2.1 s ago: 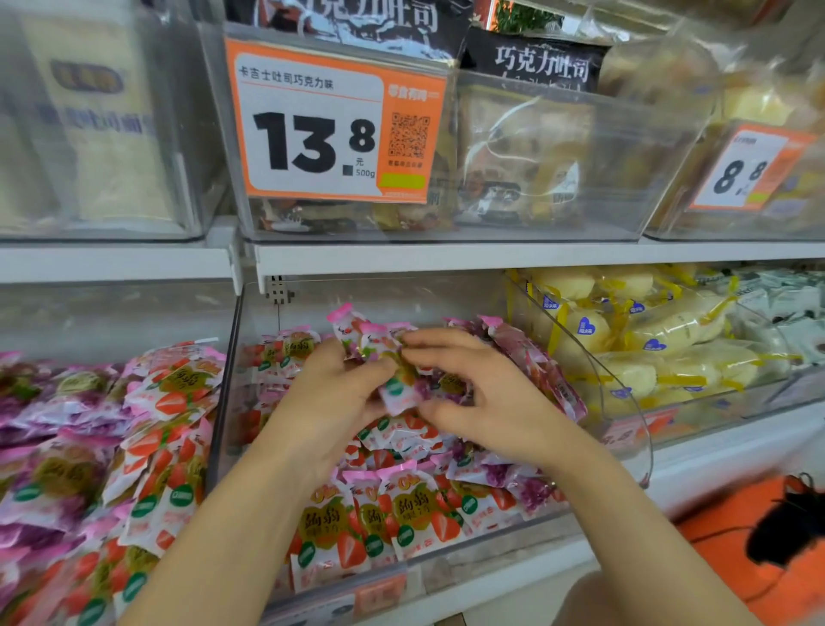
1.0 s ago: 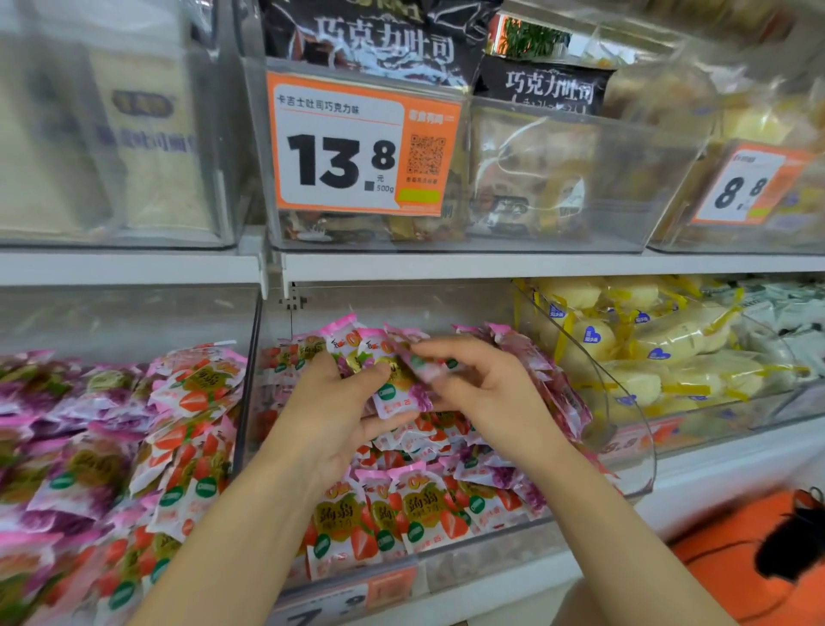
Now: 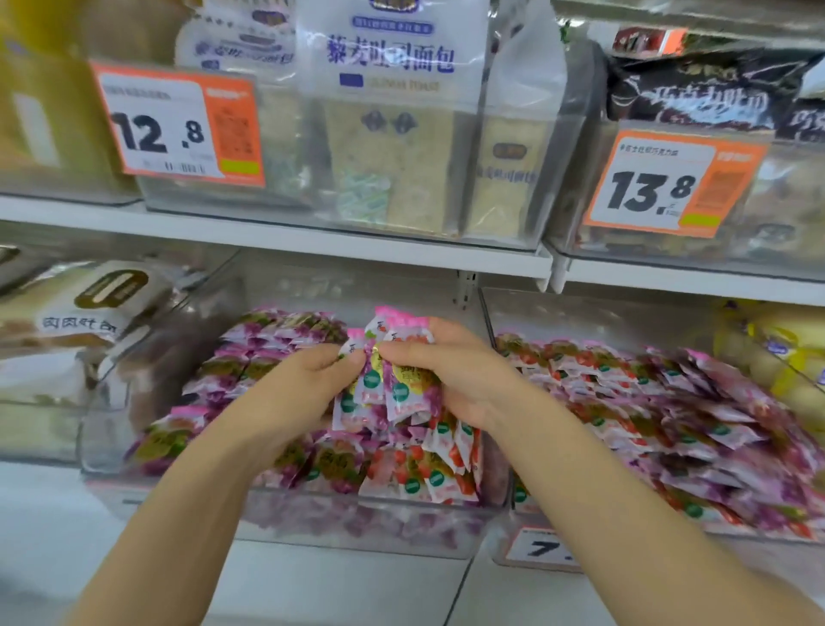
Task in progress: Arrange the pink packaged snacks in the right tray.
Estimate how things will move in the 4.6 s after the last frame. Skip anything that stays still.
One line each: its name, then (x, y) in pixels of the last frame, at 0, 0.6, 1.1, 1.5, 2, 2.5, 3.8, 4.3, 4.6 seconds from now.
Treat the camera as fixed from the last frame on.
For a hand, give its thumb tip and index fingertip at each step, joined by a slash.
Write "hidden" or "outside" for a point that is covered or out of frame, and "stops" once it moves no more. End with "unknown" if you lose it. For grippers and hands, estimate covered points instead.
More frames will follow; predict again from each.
bunch of pink grape jelly packets: (393, 374) (348, 424) (370, 362) (349, 375) (342, 388) (342, 388) hidden hidden hidden
pink grape jelly packet: (412, 377) (356, 424) (375, 361) (366, 365) (342, 345) hidden hidden hidden hidden
pair of pink strawberry jelly packets: hidden hidden hidden hidden (433, 355) (424, 351) (346, 344) stops
left hand: (370, 347)/(375, 373) (306, 362)/(316, 358) (283, 348)/(292, 344) (294, 348)/(303, 338) (299, 342)/(310, 331) (323, 338)/(336, 328) (349, 336)/(345, 320) (342, 331)/(336, 316) (343, 332)/(339, 316)
right hand: (374, 351)/(385, 332) (335, 405)/(356, 396) (357, 342)/(373, 334) (347, 348)/(362, 350) (372, 327)/(371, 320) (444, 334)/(421, 328) (410, 342)/(409, 322) (400, 346)/(424, 337) (437, 338)/(437, 332)

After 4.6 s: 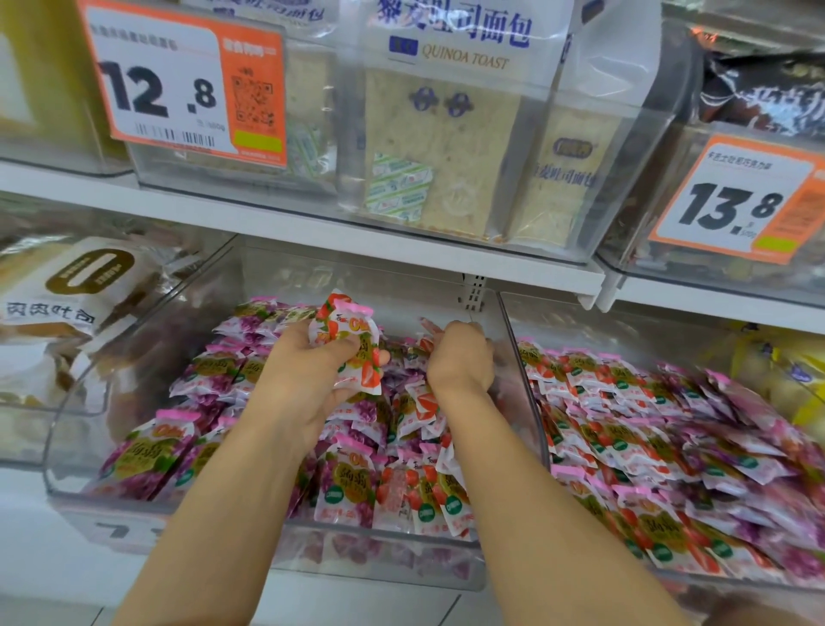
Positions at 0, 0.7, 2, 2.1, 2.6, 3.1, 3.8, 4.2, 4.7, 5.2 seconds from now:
pair of pink strawberry jelly packets: (352, 341) (353, 342) (589, 398) (582, 394) (584, 388) (617, 408) (665, 415) (653, 430) (606, 436) (615, 417)
pair of pink strawberry jelly packets: (424, 343) (427, 377) (664, 467) (643, 500) (623, 518) (616, 520) stops
left hand: (357, 336)/(353, 317) (361, 340)/(360, 333) (620, 404)/(621, 380) (610, 399)/(613, 378) (615, 389)/(620, 373) (654, 421)/(659, 397) (633, 396)/(651, 398) (634, 383)/(613, 345) (592, 388)/(585, 342) (587, 381)/(588, 340)
right hand: (451, 343)/(450, 336) (461, 353)/(452, 382) (673, 422)/(681, 423) (648, 450)/(658, 449) (638, 468)/(632, 444) (673, 384)/(649, 399) (706, 402)/(705, 390) (656, 405)/(658, 407) (594, 396)/(652, 420) (596, 375)/(608, 384)

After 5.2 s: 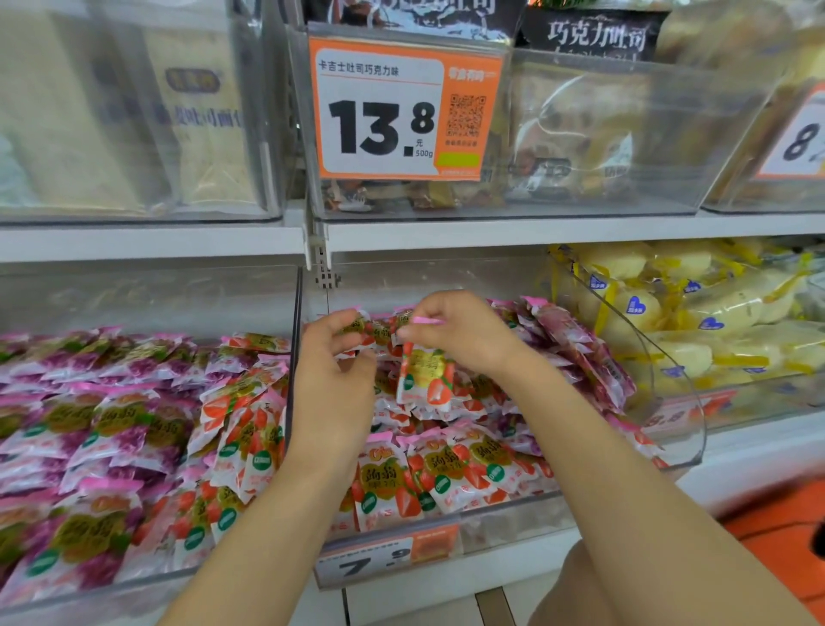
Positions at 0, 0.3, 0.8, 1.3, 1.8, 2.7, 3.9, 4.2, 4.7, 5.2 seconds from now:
pair of pink strawberry jelly packets: (427, 369) (417, 388) (483, 387) (483, 387) (483, 387) hidden hidden hidden hidden hidden
bunch of pink grape jelly packets: hidden hidden hidden (544, 329) (531, 343) (404, 362) (205, 364) (175, 354) (143, 366) (195, 341)
pink grape jelly packet: hidden hidden hidden hidden hidden (363, 367) outside (56, 385) outside outside
left hand: (367, 344)/(356, 301) (367, 348)/(355, 302) (415, 346)/(410, 309) (470, 352)/(477, 323) (468, 354)/(470, 323) (417, 379)/(422, 354) (33, 401)/(22, 379) (104, 388)/(107, 375) outside outside
right hand: (393, 332)/(409, 338) (393, 358)/(399, 349) (530, 335)/(525, 316) (492, 409)/(523, 349) (525, 355)/(554, 361) (422, 343)/(408, 327) (174, 351)/(197, 335) (132, 348)/(150, 331) (112, 358)/(137, 341) (163, 329)/(187, 318)

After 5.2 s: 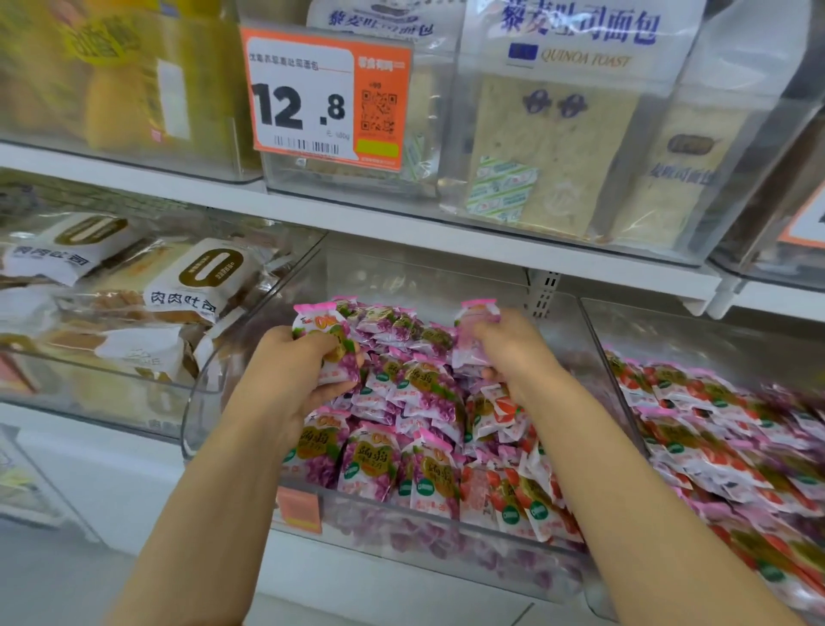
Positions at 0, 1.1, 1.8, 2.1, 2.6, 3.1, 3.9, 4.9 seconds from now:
bunch of pink grape jelly packets: (473, 338) (423, 332) (419, 336) hidden hidden hidden hidden hidden
pink grape jelly packet: (329, 339) (361, 343) (351, 335) (365, 340) (422, 340) hidden hidden hidden
bunch of pink strawberry jelly packets: hidden hidden hidden hidden hidden hidden (491, 358) (438, 360)
left hand: (335, 337)/(335, 338) (354, 339)/(337, 319) (343, 345)/(332, 320) (354, 342)/(345, 321) (370, 332)/(368, 306) (420, 323)/(420, 299) (417, 332)/(417, 307) (444, 363)/(424, 341)
right hand: (469, 323)/(474, 318) (410, 328)/(423, 333) (423, 315)/(435, 338) (382, 313)/(391, 305) (413, 345)/(437, 332) (503, 349)/(513, 331) (495, 338)/(510, 351) (497, 416)/(514, 374)

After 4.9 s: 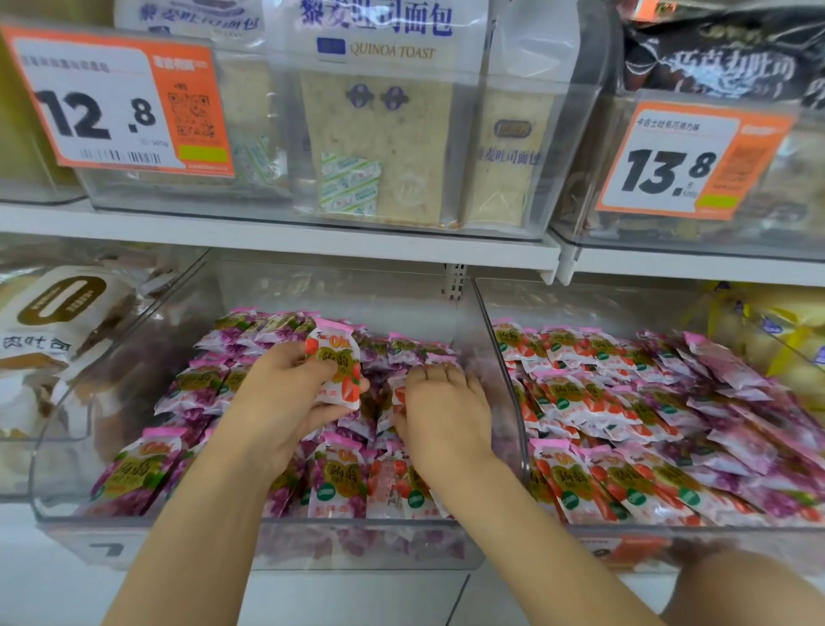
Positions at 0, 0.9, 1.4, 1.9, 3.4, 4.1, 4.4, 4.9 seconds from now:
bunch of pink strawberry jelly packets: (335, 361) (318, 361) (317, 361) (303, 346) (700, 369) (718, 357) (646, 377) (641, 390)
pink strawberry jelly packet: hidden (395, 399) (392, 393) (384, 366) (696, 377) (723, 362) (671, 384) (685, 390)
left hand: (337, 364)/(322, 344) (329, 350)/(328, 350) (325, 348)/(334, 353) (316, 337)/(320, 337) (599, 358)/(593, 325) (590, 358)/(583, 325) (590, 360)/(575, 323) (588, 357)/(576, 324)
right hand: (405, 406)/(420, 361) (470, 354)/(424, 337) (388, 408)/(414, 361) (388, 376)/(413, 367) (650, 365)/(670, 361) (652, 346)/(668, 326) (598, 383)/(613, 379) (647, 358)/(630, 345)

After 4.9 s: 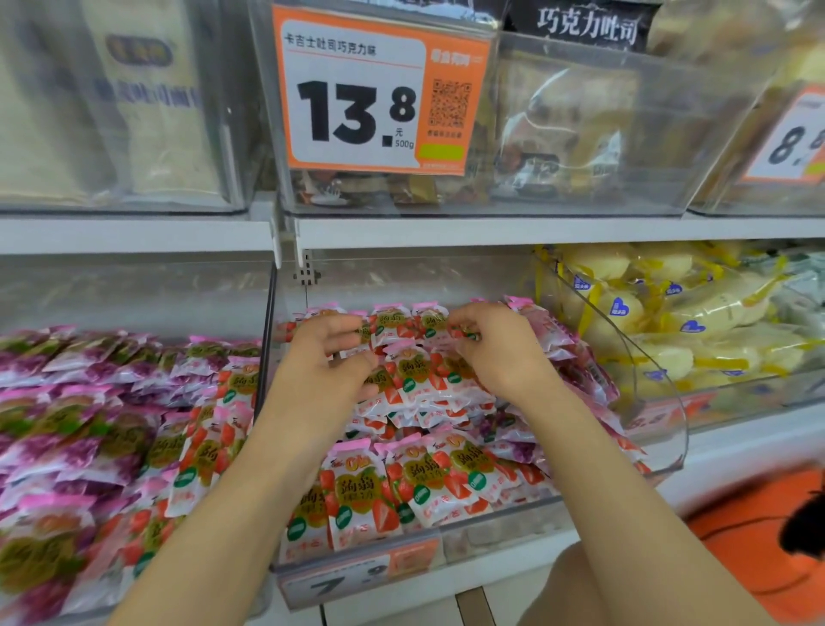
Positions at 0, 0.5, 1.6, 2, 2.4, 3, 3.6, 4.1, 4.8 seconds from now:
handful of pink strawberry jelly packets: (209, 452) hidden (230, 435) (228, 430) (120, 399) (43, 407) (4, 415) (63, 424) (294, 396)
left hand: (375, 345)/(362, 308) (325, 321)/(328, 279) (266, 443)/(234, 385) (252, 442)/(222, 395) (115, 379)/(112, 367) (6, 379)/outside outside (38, 364)/(92, 351) (323, 384)/(302, 328)
right hand: (461, 332)/(450, 319) (430, 352)/(408, 342) (260, 360)/(212, 345) (260, 361)/(211, 344) (248, 361)/(210, 345) (187, 451)/(208, 399) (188, 365)/(201, 387) (106, 435)/(89, 336) (306, 421)/(317, 347)

